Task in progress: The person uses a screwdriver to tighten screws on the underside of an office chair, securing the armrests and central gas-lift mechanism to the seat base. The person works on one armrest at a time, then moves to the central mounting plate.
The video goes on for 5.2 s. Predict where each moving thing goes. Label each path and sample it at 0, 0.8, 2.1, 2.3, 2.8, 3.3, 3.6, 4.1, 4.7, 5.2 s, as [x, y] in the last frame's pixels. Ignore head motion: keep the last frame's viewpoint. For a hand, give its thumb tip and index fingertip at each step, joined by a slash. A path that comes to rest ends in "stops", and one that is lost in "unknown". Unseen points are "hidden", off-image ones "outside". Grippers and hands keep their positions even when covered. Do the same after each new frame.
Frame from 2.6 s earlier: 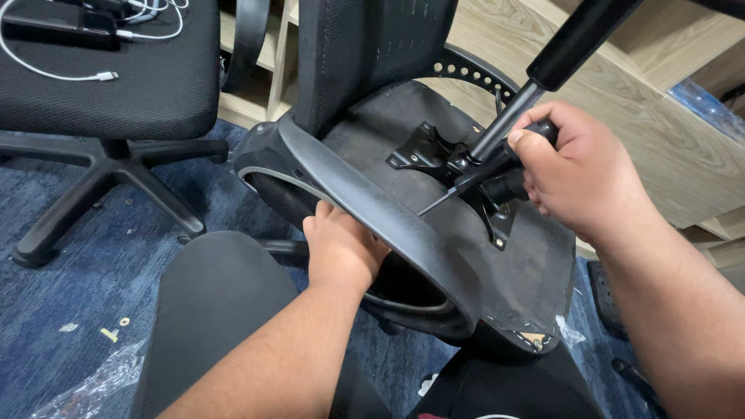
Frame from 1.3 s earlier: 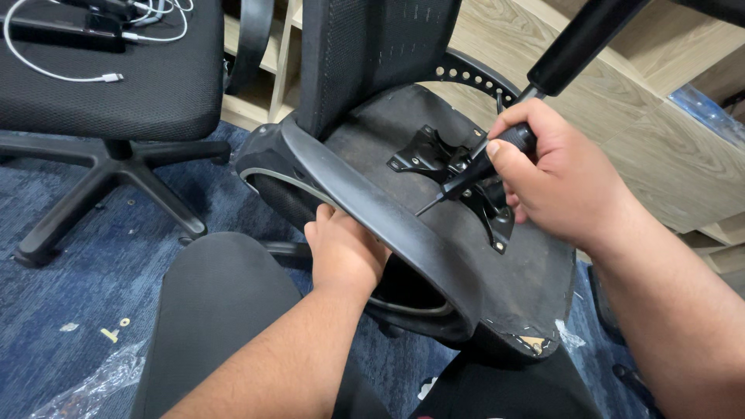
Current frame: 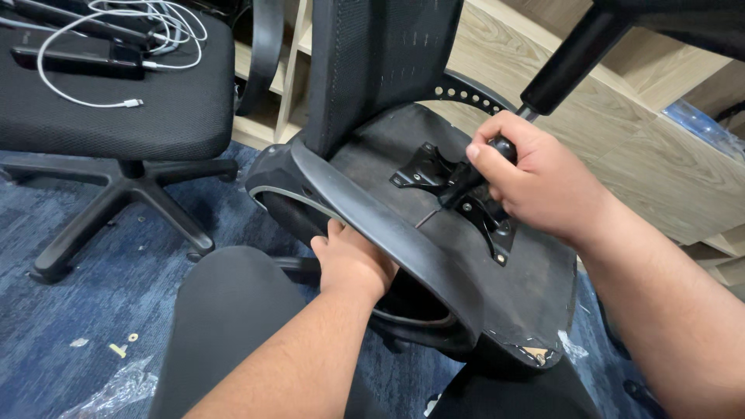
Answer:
black-handled screwdriver: [464, 184] [466, 179] [460, 177] [459, 180] [462, 182] [461, 182] [461, 182] [463, 180] [478, 179] [491, 182]
right hand: [472, 153]/[473, 157] [480, 145]/[481, 144] [466, 161]/[467, 143] [461, 144]/[467, 147] [463, 155]/[473, 151] [463, 165]/[468, 158] [472, 167]/[472, 152] [469, 157]/[480, 150] [494, 160]/[498, 147] [517, 158]/[517, 146]

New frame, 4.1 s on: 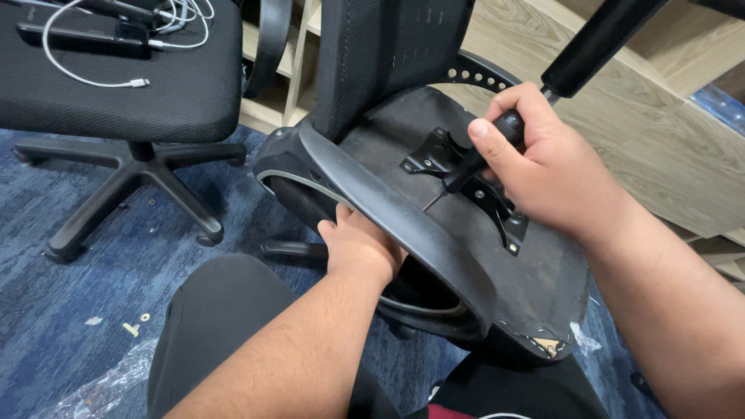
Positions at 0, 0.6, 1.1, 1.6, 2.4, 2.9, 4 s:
black-handled screwdriver: [473, 162] [488, 160] [502, 165] [496, 169] [476, 163] [467, 163] [494, 164]
left hand: [404, 238]/[391, 219] [404, 237]/[389, 217] [389, 227]/[382, 223] [388, 219]/[388, 217] [397, 224]/[377, 202] [307, 281]/[291, 260] [363, 305]/[358, 285]
right hand: [479, 137]/[490, 130] [506, 141]/[510, 127] [530, 139]/[530, 126] [528, 153]/[514, 140] [482, 136]/[487, 131] [475, 146]/[482, 124] [513, 140]/[519, 127]

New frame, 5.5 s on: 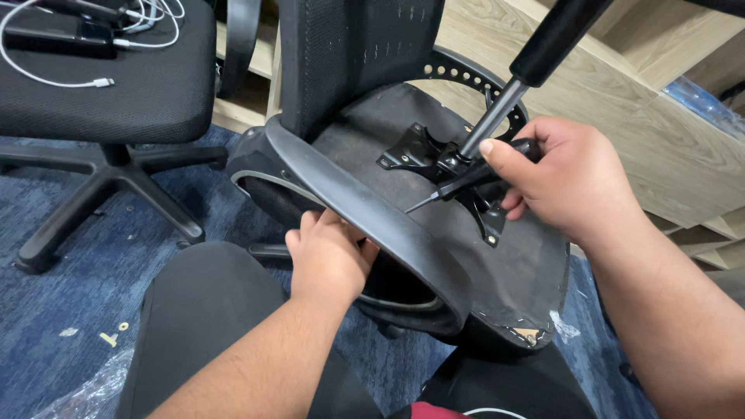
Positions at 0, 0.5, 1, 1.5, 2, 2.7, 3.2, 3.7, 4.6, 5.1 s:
black-handled screwdriver: [474, 176] [473, 178] [460, 169] [459, 164] [456, 167] [459, 166] [465, 170] [464, 169] [470, 170] [480, 179]
left hand: [373, 247]/[374, 236] [374, 215]/[365, 226] [390, 245]/[374, 234] [388, 248]/[375, 231] [395, 252]/[385, 243] [393, 257]/[388, 243] [395, 253]/[384, 235] [393, 253]/[387, 234] [397, 252]/[383, 239] [398, 250]/[381, 237]
right hand: [486, 147]/[502, 163] [479, 146]/[499, 167] [457, 139]/[479, 139] [464, 141]/[493, 120] [461, 144]/[477, 132] [456, 137]/[473, 129] [471, 137]/[477, 138] [474, 140]/[478, 142] [477, 158]/[489, 129] [494, 172]/[512, 128]

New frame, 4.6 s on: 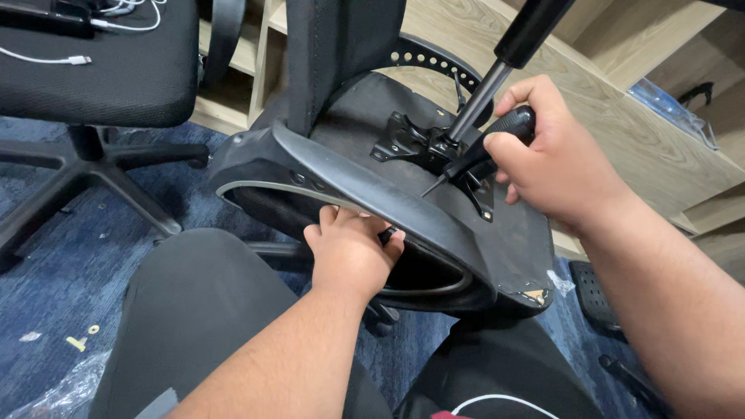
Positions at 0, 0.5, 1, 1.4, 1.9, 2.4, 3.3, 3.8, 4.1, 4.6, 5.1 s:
black-handled screwdriver: [477, 152] [485, 163] [484, 165] [498, 201] [494, 227] [492, 221] [492, 225] [490, 228] stops
left hand: [400, 239]/[385, 228] [400, 238]/[382, 225] [403, 238]/[383, 225] [390, 219]/[376, 208] [402, 223]/[379, 202] [387, 218]/[378, 205] [391, 223]/[381, 215] [404, 214]/[403, 201] [386, 228]/[380, 217] [386, 237]/[388, 219] [386, 219]/[405, 200]
right hand: [485, 140]/[495, 112] [500, 155]/[516, 112] [494, 145]/[510, 133] [543, 191]/[546, 192] [527, 218]/[526, 220] [531, 217]/[529, 222] [530, 218]/[526, 222] stops

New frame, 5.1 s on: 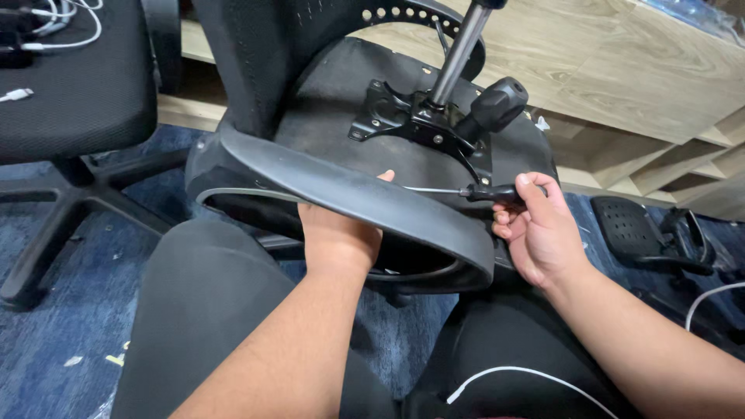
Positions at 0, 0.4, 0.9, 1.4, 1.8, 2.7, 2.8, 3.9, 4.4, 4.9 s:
left hand: [366, 203]/[384, 179] [379, 203]/[392, 196] [382, 172]/[391, 162] [368, 206]/[372, 196] [362, 199]/[363, 185] [376, 200]/[385, 189] [379, 198]/[384, 188] [375, 199]/[374, 188] [370, 189]/[354, 179] [366, 200]/[368, 190]

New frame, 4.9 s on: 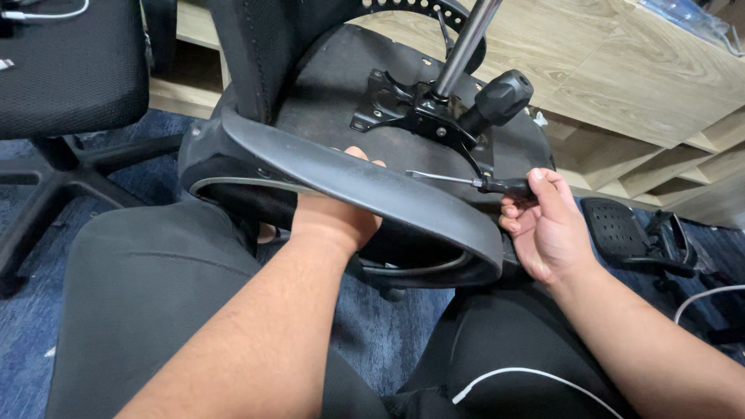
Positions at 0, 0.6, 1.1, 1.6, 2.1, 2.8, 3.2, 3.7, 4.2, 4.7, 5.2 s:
left hand: [370, 188]/[371, 177] [369, 203]/[368, 183] [372, 201]/[369, 191] [377, 192]/[394, 174] [368, 190]/[367, 177] [381, 189]/[376, 193] [371, 196]/[367, 194] [372, 199]/[370, 198] [386, 193]/[376, 197] [388, 196]/[399, 190] [370, 192]/[367, 182]

